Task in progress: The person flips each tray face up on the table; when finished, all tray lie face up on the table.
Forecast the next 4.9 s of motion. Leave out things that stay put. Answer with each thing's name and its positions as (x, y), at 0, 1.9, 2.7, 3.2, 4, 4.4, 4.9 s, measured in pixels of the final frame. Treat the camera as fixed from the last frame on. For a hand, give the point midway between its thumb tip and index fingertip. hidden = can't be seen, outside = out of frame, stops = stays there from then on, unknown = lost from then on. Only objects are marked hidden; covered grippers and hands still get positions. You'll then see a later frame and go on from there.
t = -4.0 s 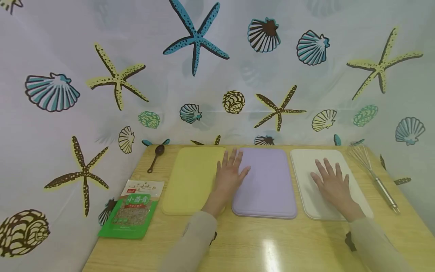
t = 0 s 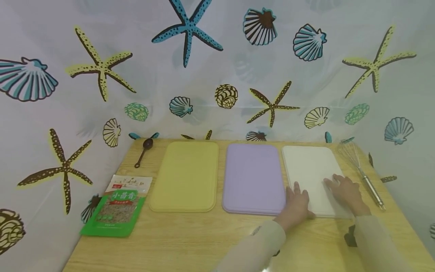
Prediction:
white plastic tray: (317, 180) (322, 176) (325, 174) (324, 170) (325, 166) stops
right hand: (308, 173) (327, 168) (327, 161) (325, 154) (322, 146) (319, 144) (311, 141)

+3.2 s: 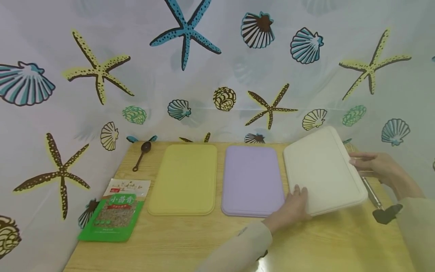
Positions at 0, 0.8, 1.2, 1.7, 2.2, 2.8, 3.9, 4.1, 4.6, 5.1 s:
white plastic tray: (323, 172) (323, 167) (325, 166) (323, 165) (318, 161) (312, 159) (307, 160) (307, 160) (308, 164) (309, 172)
left hand: (288, 196) (292, 195) (294, 194) (294, 194) (300, 182) (303, 175) (300, 172) (300, 172) (295, 173) (288, 172)
right hand: (324, 156) (320, 148) (317, 145) (309, 142) (303, 142) (294, 143) (288, 145) (288, 146) (291, 151) (300, 180)

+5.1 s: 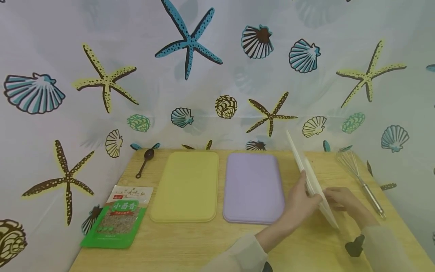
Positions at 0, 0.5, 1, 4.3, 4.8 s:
white plastic tray: (310, 178) (310, 178) (311, 183) (326, 194) (323, 193)
right hand: (301, 186) (303, 192) (305, 193) (333, 194) (331, 193)

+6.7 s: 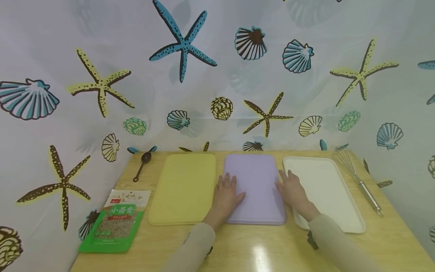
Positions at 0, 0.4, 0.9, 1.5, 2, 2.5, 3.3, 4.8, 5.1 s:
purple plastic tray: (253, 188) (253, 188) (253, 188) (254, 187) (254, 186) (254, 185) (256, 182) (258, 177) (257, 176)
left hand: (226, 180) (224, 184) (224, 185) (224, 185) (224, 184) (223, 183) (224, 191) (233, 201) (233, 201)
right hand: (262, 173) (254, 178) (253, 180) (256, 178) (262, 173) (262, 170) (261, 165) (258, 153) (256, 151)

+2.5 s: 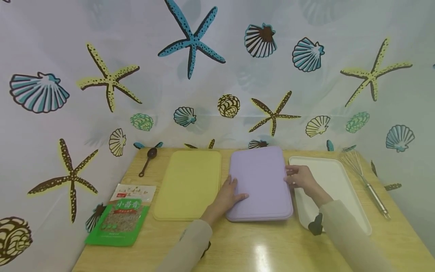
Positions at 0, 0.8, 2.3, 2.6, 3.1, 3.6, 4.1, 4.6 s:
purple plastic tray: (260, 184) (261, 181) (263, 176) (263, 175) (264, 171) stops
left hand: (228, 182) (229, 189) (238, 199) (238, 199) (240, 199) (244, 197) (247, 189) (250, 179)
right hand: (267, 169) (267, 164) (264, 152) (262, 150) (259, 144) (256, 143) (255, 142) (250, 142)

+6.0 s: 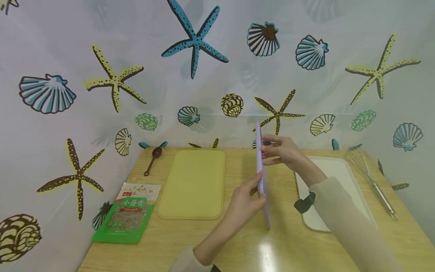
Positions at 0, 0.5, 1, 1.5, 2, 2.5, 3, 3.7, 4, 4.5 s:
purple plastic tray: (262, 170) (258, 175) (256, 176) (254, 180) (255, 179) (259, 180) (262, 183) stops
left hand: (248, 178) (236, 178) (226, 176) (214, 179) (217, 184) (217, 185) (217, 191) (220, 195) stops
right hand: (247, 143) (259, 176) (257, 184) (260, 185) (264, 181) (268, 181) (273, 179) stops

